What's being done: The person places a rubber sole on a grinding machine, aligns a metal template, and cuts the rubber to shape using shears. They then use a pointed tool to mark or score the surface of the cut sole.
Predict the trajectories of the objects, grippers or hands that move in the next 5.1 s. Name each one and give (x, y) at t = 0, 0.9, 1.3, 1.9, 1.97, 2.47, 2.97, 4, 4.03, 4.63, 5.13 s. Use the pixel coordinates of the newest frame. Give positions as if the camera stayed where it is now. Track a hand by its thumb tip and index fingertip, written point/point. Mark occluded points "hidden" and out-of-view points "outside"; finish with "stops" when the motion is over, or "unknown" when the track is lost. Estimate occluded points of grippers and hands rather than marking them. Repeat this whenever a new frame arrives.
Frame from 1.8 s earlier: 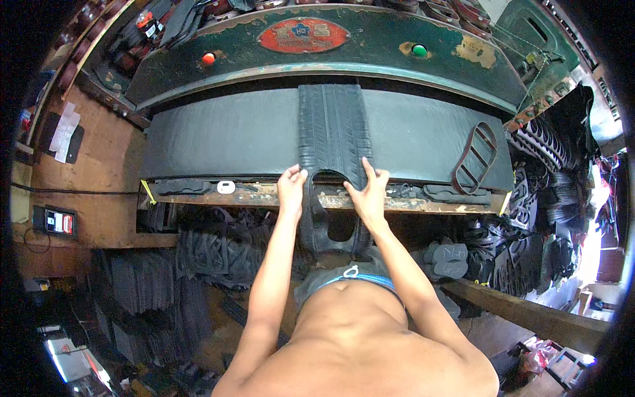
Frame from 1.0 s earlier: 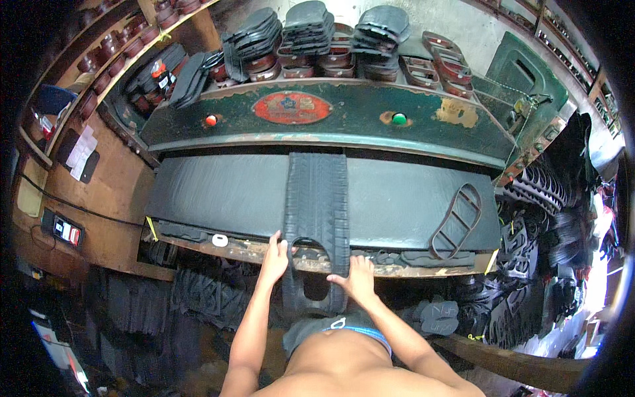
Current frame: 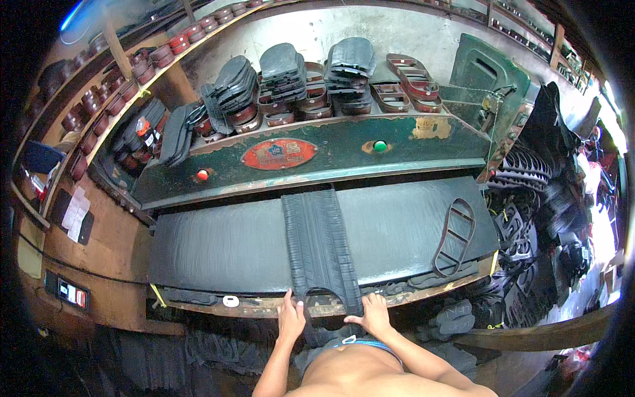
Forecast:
black tire tread strip: (319, 256) (321, 256) (322, 255) (316, 254) (312, 254) (315, 242) (319, 250) stops
sole-shaped metal cutting die: (454, 237) (454, 237) (451, 233) (337, 238) (323, 237) (304, 226) (311, 232) stops
left hand: (300, 304)/(288, 291) (305, 308)/(291, 292) (309, 308)/(295, 291) (306, 307)/(294, 292) (306, 307)/(294, 292) (288, 270)/(285, 275) (306, 248)/(293, 233) stops
right hand: (345, 322)/(364, 301) (381, 308)/(387, 280) (436, 276)/(450, 242) (353, 300)/(349, 269) (341, 297)/(335, 268) (319, 284)/(312, 246) (344, 278)/(335, 232) stops

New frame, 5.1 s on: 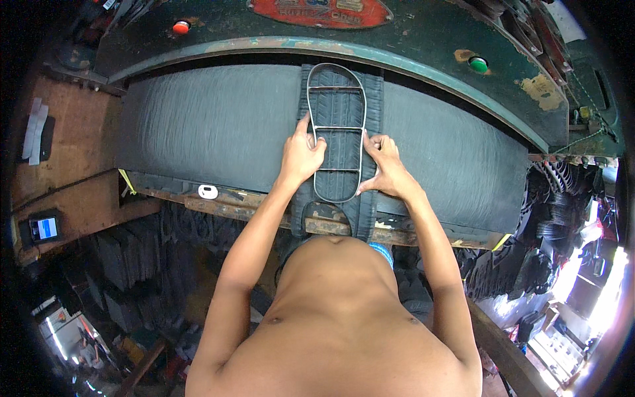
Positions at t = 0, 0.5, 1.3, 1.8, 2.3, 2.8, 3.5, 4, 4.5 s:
left hand: (320, 140)/(306, 116) (322, 134)/(306, 113) (146, 51)/(136, 49) (140, 52)/(125, 59) (139, 59)/(128, 66) (164, 47)/(154, 37) (181, 38)/(164, 26) (196, 39)/(177, 25) (196, 33)/(178, 19)
right hand: (359, 196)/(363, 133) (359, 192)/(364, 130) (479, 69)/(525, 69) (491, 76)/(533, 75) (483, 83)/(520, 77) (492, 81)/(521, 74) (504, 93)/(535, 93) (504, 93)/(532, 89) (512, 87)/(536, 85)

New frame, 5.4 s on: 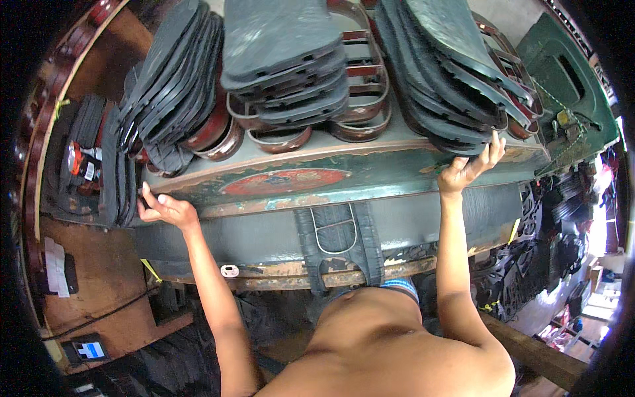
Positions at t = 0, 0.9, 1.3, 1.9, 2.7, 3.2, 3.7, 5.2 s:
black tire tread strip: (339, 246) (339, 246) (339, 246) (339, 246) (339, 246) (339, 246) (339, 246) (327, 253)
sole-shaped metal cutting die: (334, 224) (334, 224) (334, 224) (334, 224) (334, 224) (334, 224) (334, 224) (351, 274)
left hand: (161, 189)/(143, 177) (159, 202)/(141, 192) (156, 199)/(141, 188) (236, 240)/(228, 234) (258, 235)/(255, 230) (270, 217)/(263, 213) (280, 269)/(281, 270) (311, 273)/(315, 268)
right hand: (465, 150)/(484, 129) (463, 154)/(477, 132) (455, 149)/(472, 127) (355, 263)/(370, 223) (353, 253)/(371, 222) (362, 235)/(379, 203) (375, 292)/(389, 259) (392, 344)/(380, 307)

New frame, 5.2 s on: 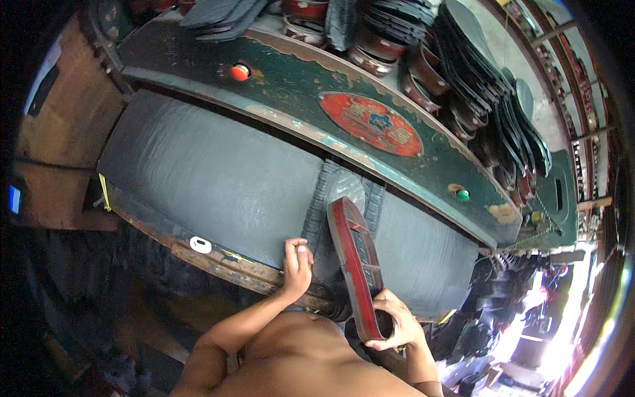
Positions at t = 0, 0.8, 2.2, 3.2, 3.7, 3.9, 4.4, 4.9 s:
black tire tread strip: (327, 236) (332, 255) (332, 255) (332, 255) (332, 255) (332, 255) (332, 255) (325, 253)
sole-shaped metal cutting die: (357, 268) (420, 288) (443, 294) (425, 274) (423, 273) (422, 272) (425, 273) (430, 277)
cut black rubber sole: (345, 189) (343, 232) (247, 203) (234, 191) (583, 100) (584, 74) (520, 102) (520, 93)
cut black rubber sole: hidden hidden (401, 279) (241, 184) (549, 83) (576, 64) (519, 88) (523, 88)
left hand: (302, 247)/(305, 244) (350, 201)/(346, 186) (370, 296)/(388, 268) (222, 236)/(204, 197) (572, 227)/(545, 153) (578, 138)/(565, 85) (535, 138)/(520, 91) (292, 247)/(268, 237)
right hand: (367, 342)/(371, 307) (385, 314)/(407, 302) (444, 301)/(432, 305) (397, 284)/(402, 281) (395, 280)/(399, 280) (397, 278)/(400, 278) (400, 278)/(407, 275) (354, 262)/(368, 252)

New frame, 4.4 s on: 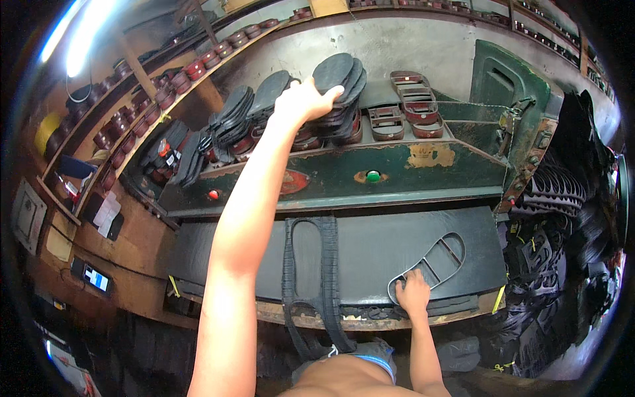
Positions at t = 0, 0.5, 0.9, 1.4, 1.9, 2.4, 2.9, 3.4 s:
black tire tread strip: (312, 283) (314, 284) (313, 291) (314, 297) (311, 281) (310, 265) stops
left hand: (336, 92)/(306, 85) (295, 289)/(279, 288) (292, 296)/(290, 293) (291, 367)/(291, 361) (290, 345)/(284, 337) (304, 295)/(290, 282) (300, 298)/(293, 284) (300, 301)/(297, 288)
right hand: (399, 282)/(407, 278) (338, 283)/(355, 272) (323, 285)/(342, 281) (322, 366)/(339, 358) (317, 306)/(339, 291) (322, 305)/(346, 291) (326, 306)/(350, 291) (330, 309)/(355, 295)

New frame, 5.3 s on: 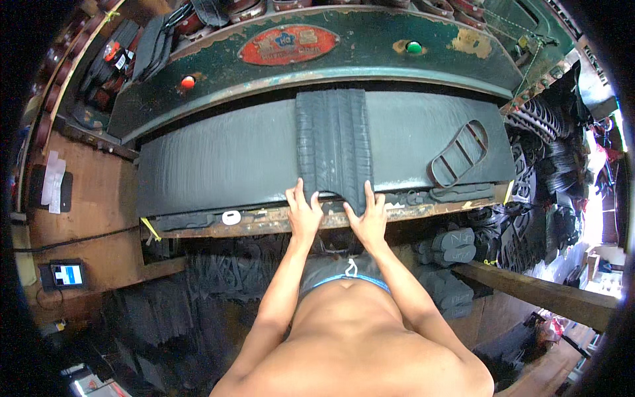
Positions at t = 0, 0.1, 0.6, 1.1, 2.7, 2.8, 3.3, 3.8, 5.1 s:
sole-shaped metal cutting die: (458, 154) (458, 154) (458, 154) (458, 154) (340, 133) (339, 134) (331, 139) stops
left hand: (316, 194)/(300, 179) (315, 191)/(299, 178) (322, 194)/(300, 177) (324, 196)/(305, 177) (300, 182)/(296, 178) (299, 178)/(294, 175) (327, 154)/(308, 143) (321, 151)/(310, 136) (242, 128)/(252, 125)
right hand: (347, 207)/(369, 182) (346, 205)/(368, 179) (353, 204)/(379, 180) (357, 204)/(384, 188) (347, 203)/(343, 166) (345, 201)/(340, 166) (350, 206)/(350, 144) (362, 199)/(357, 142) (373, 158)/(374, 116)

